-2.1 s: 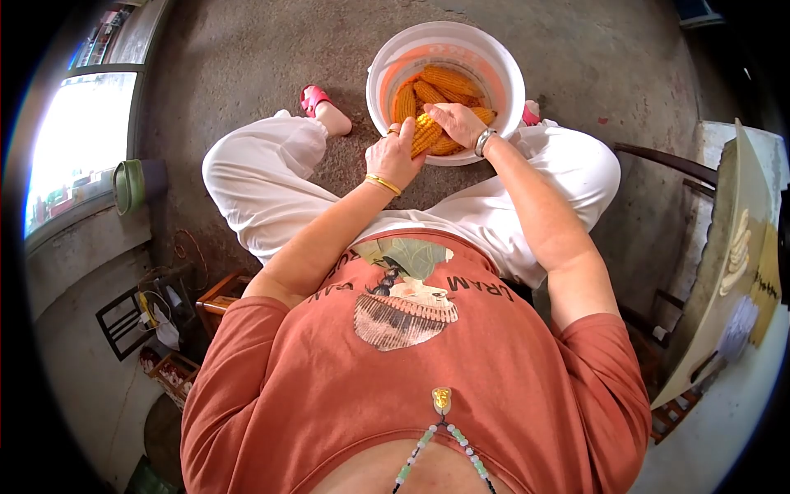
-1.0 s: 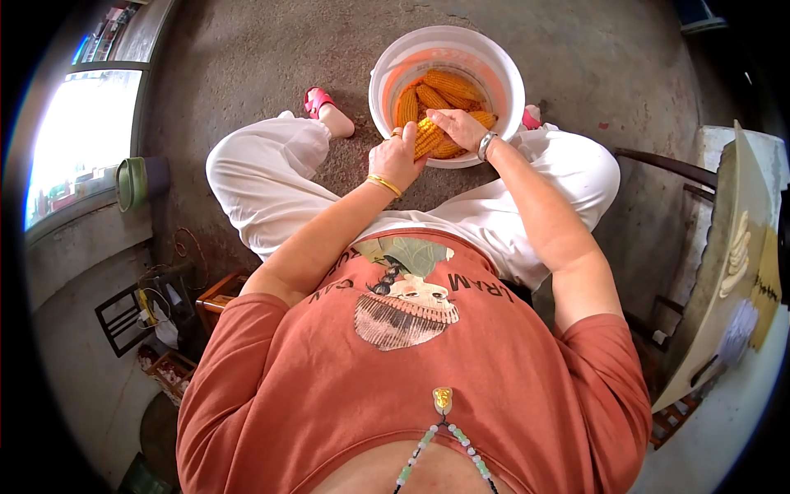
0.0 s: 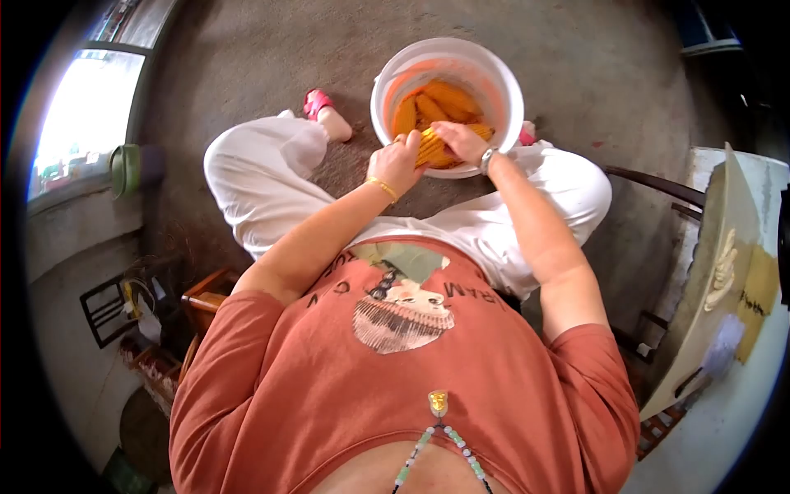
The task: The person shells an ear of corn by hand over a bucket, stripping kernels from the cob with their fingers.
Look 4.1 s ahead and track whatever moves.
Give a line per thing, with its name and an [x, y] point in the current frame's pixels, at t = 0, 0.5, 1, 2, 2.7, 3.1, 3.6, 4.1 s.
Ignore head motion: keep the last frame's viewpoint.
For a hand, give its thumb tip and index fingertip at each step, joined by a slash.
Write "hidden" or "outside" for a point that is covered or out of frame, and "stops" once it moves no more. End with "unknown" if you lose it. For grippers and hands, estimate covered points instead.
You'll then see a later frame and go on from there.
right hand: [432, 128]/[425, 137] [438, 125]/[438, 137] [448, 124]/[441, 125] [437, 119]/[432, 135] [440, 117]/[441, 130] [434, 124]/[433, 135] [442, 118]/[442, 133] [438, 124]/[441, 138]

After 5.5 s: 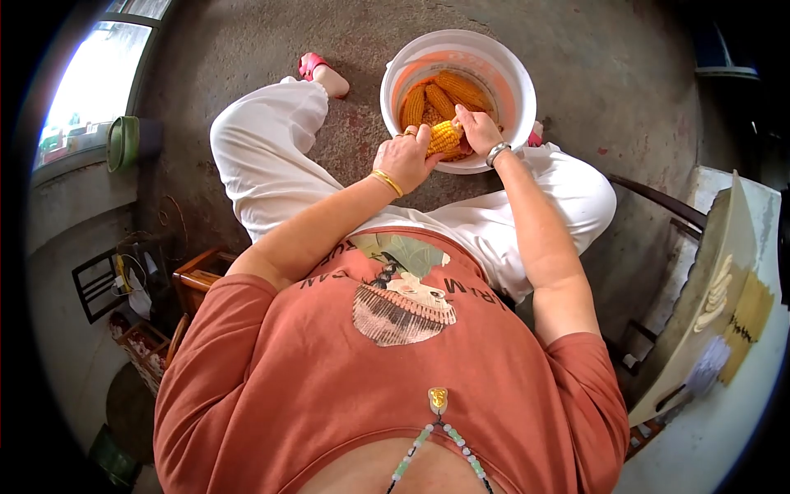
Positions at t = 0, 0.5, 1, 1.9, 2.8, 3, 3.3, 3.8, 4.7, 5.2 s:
right hand: [456, 107]/[454, 126] [449, 117]/[449, 129] [448, 109]/[449, 133] [448, 111]/[446, 124] [443, 118]/[439, 128] [449, 113]/[442, 123] [442, 116]/[442, 131] [447, 116]/[438, 127] [459, 95]/[457, 115] [445, 114]/[443, 122]

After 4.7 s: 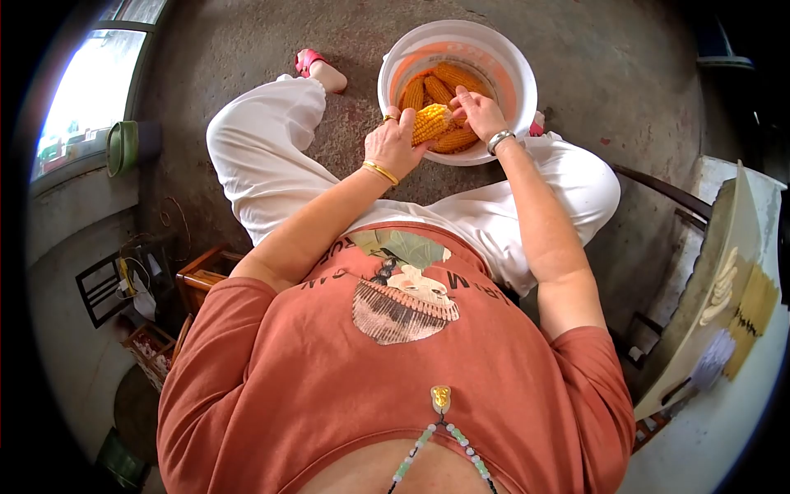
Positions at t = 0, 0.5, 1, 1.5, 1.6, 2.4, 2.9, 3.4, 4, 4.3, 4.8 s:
right hand: [457, 87]/[456, 106] [444, 105]/[442, 114] [440, 105]/[443, 121] [444, 108]/[437, 111] [444, 107]/[438, 110] [448, 101]/[445, 108] [442, 104]/[442, 115] [448, 106]/[445, 105] [443, 111]/[438, 108] [444, 113]/[440, 112] [440, 103]/[441, 114]

